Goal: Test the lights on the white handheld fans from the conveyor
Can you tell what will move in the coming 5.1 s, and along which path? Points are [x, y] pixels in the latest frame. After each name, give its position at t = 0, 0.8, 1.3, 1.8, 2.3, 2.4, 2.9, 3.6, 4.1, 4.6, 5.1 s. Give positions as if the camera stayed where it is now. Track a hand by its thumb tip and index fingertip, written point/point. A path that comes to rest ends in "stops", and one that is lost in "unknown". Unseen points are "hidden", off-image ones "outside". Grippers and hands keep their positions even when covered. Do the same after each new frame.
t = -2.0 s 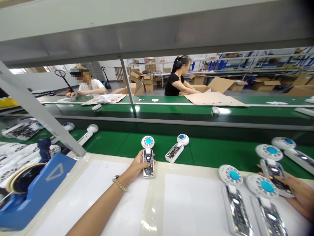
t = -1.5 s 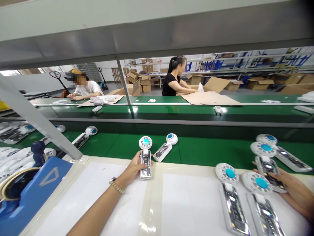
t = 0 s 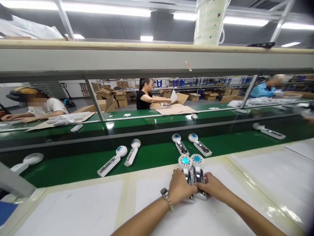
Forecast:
white handheld fan: [187, 176] [145, 173] [130, 179] stops
white handheld fan: [199, 176] [184, 165] [176, 165] stops
left hand: [196, 187]/[187, 175] [149, 181]/[150, 168] [134, 181]/[132, 173] [135, 181]/[133, 173] [135, 182]/[134, 173] [135, 182]/[134, 173] [134, 182]/[133, 172] [135, 184]/[134, 172] stops
right hand: [195, 182]/[200, 181] [184, 164]/[183, 162] [178, 166]/[179, 158] [179, 165]/[180, 158] [179, 165]/[180, 158] [178, 166]/[181, 158] [179, 165]/[180, 158] [179, 165]/[179, 158] [180, 167]/[180, 158] stops

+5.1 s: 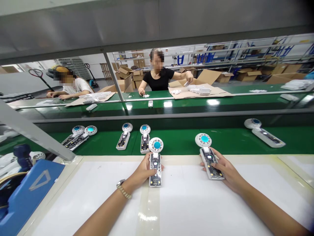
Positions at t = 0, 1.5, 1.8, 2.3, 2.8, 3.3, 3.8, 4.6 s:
white handheld fan: [124, 137] [103, 139] [110, 135] [141, 157] [146, 157] stops
white handheld fan: [156, 163] [148, 131] stops
white handheld fan: [209, 157] [176, 132] stops
white handheld fan: [145, 139] [118, 140] [124, 138] [185, 153] stops
left hand: [160, 171]/[159, 157] [102, 140]/[101, 142] [114, 137]/[116, 143] [149, 157]/[148, 149] [154, 161]/[152, 151] [154, 161]/[153, 152] stops
right hand: [211, 160]/[209, 148] [112, 145]/[123, 137] [120, 143]/[121, 140] [187, 154]/[186, 142] [188, 155]/[188, 144] [189, 155]/[187, 144] [189, 155]/[188, 143] [189, 156]/[186, 146]

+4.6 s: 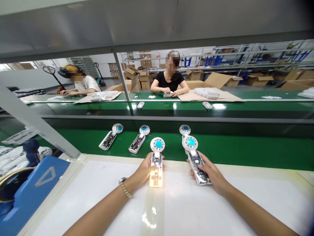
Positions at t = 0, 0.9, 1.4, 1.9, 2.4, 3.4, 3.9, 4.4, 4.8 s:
white handheld fan: [156, 163] [159, 164] [160, 164] [160, 164] [154, 176] [166, 137] stops
white handheld fan: [196, 161] [196, 161] [196, 161] [196, 161] [206, 175] [191, 147] stops
white handheld fan: [185, 134] [185, 134] [185, 134] [185, 134] [185, 134] [130, 136] [129, 132] [164, 168] [164, 171]
white handheld fan: hidden outside outside outside outside [277, 136] [253, 139] [212, 169] [199, 169]
left hand: [161, 169]/[161, 157] [161, 172]/[161, 157] [161, 171]/[161, 157] [161, 172]/[161, 157] [155, 155]/[162, 166] [132, 135]/[124, 137] [137, 132]/[133, 132] [167, 173]/[166, 158] [168, 176]/[167, 163]
right hand: [198, 164]/[194, 152] [198, 166]/[194, 151] [198, 166]/[195, 152] [198, 166]/[194, 151] [206, 160]/[195, 164] [259, 134]/[261, 135] [239, 143]/[241, 144] [198, 165]/[194, 154] [195, 168]/[192, 156]

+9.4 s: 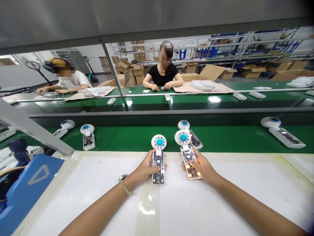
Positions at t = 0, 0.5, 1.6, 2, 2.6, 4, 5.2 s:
white handheld fan: [158, 161] [158, 161] [158, 161] [159, 161] [159, 161] [121, 136] [121, 136]
white handheld fan: [188, 155] [189, 156] [188, 156] [188, 156] [188, 156] [116, 131] [116, 131]
white handheld fan: [191, 135] [191, 135] [191, 135] [191, 135] [191, 135] [115, 138] [142, 160]
white handheld fan: [282, 132] [282, 132] [282, 132] [282, 132] [282, 132] [204, 135] [195, 156]
left hand: [162, 169]/[160, 153] [162, 169]/[160, 153] [163, 170]/[161, 153] [162, 169]/[161, 153] [162, 169]/[161, 153] [123, 132]/[120, 132] [152, 163]/[149, 150]
right hand: [189, 159]/[186, 147] [189, 159]/[187, 147] [190, 162]/[186, 147] [189, 162]/[186, 147] [189, 162]/[186, 147] [199, 131]/[205, 133] [196, 153]/[193, 146]

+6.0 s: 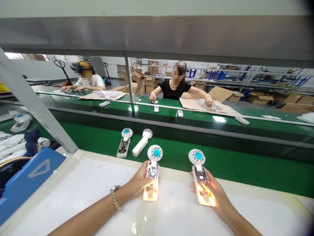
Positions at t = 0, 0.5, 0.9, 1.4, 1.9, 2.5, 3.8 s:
white handheld fan: [153, 174] [153, 173] [153, 174] [152, 174] [152, 174] [141, 192] [132, 144]
white handheld fan: [202, 178] [201, 178] [200, 178] [200, 178] [200, 178] [216, 201] [173, 137]
left hand: [157, 179]/[155, 166] [156, 179]/[155, 165] [156, 182]/[155, 166] [156, 182]/[155, 166] [156, 183]/[155, 166] [148, 161]/[155, 179] [139, 163]/[146, 154]
right hand: [202, 178]/[198, 167] [202, 177]/[198, 166] [201, 181]/[198, 167] [202, 182]/[198, 167] [202, 182]/[198, 167] [218, 172]/[204, 189] [183, 209]/[178, 203]

